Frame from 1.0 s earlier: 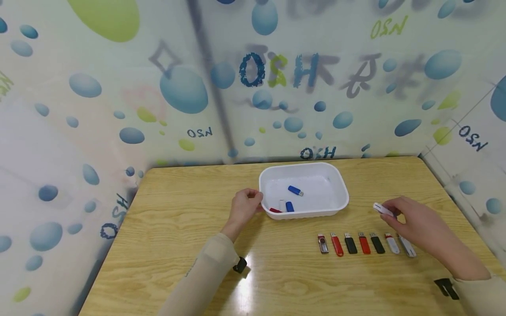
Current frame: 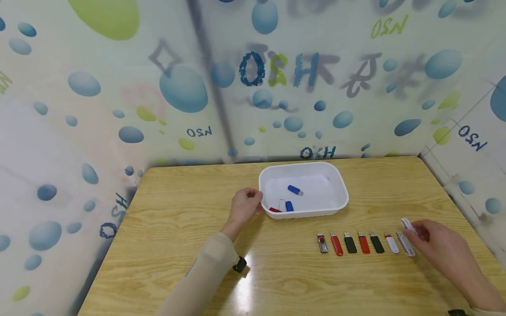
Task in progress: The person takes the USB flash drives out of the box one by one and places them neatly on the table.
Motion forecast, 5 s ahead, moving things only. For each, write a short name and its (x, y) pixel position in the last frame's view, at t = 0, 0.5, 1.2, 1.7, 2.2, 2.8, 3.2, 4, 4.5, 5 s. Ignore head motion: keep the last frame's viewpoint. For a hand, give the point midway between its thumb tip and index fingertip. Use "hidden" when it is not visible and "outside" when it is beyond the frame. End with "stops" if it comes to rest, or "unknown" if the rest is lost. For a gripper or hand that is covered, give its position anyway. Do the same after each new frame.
white and purple USB flash drive: (410, 226) (413, 233) (421, 240) stops
right hand: (406, 230) (412, 236) (420, 245) (418, 246) (420, 240) (389, 205) (346, 196) (305, 184) (290, 184) (290, 189)

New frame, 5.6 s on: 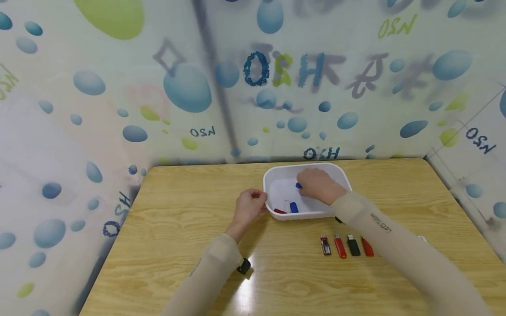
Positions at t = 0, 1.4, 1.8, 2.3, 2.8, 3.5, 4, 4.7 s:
blue USB flash drive: (300, 186) (317, 200) (315, 221) (312, 234) (309, 242) (305, 246) stops
right hand: (298, 190) (310, 203) (310, 224) (308, 236) (304, 248) (302, 253) (301, 254) (321, 173)

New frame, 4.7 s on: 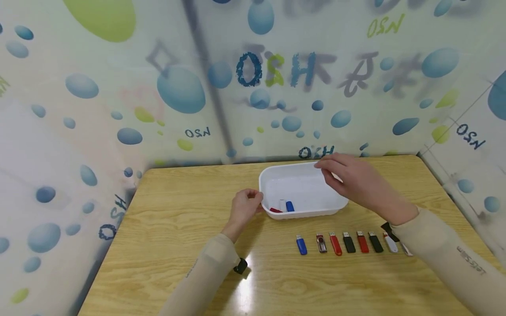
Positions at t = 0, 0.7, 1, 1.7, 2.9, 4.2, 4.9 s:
white USB flash drive: (282, 205) (282, 205) (283, 207) (280, 204) (349, 206) (437, 240) (436, 240)
right hand: (314, 171) (285, 190) (277, 209) (276, 205) (345, 211) (437, 242) (433, 245)

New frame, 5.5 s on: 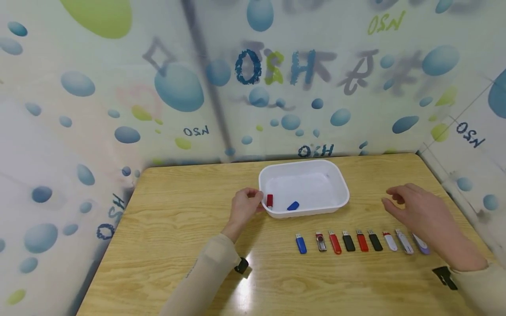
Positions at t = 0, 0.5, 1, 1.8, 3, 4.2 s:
blue USB flash drive: (293, 206) (293, 206) (293, 206) (292, 206) (305, 200) (364, 228)
right hand: (381, 199) (308, 194) (288, 203) (285, 212) (299, 204) (358, 232)

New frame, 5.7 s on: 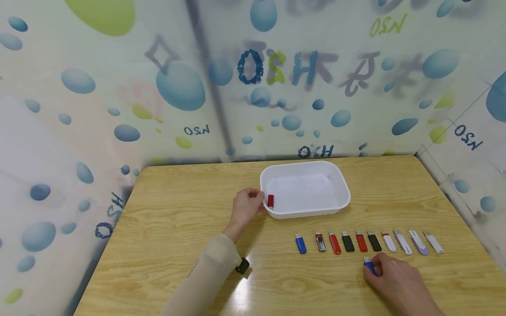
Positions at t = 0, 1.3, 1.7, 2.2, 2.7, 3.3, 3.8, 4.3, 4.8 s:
dark red USB flash drive: (270, 201) (270, 201) (270, 201) (270, 201) (270, 201) (272, 202) (275, 201) (290, 200) (314, 203)
right hand: (365, 268) (343, 213) (314, 197) (283, 191) (267, 200) (266, 207) (270, 204) (286, 203) (309, 208)

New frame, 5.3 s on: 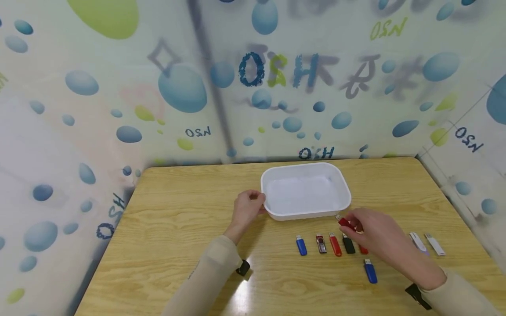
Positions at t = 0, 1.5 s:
dark red USB flash drive: (345, 223) (384, 265)
right hand: (339, 229) (380, 269)

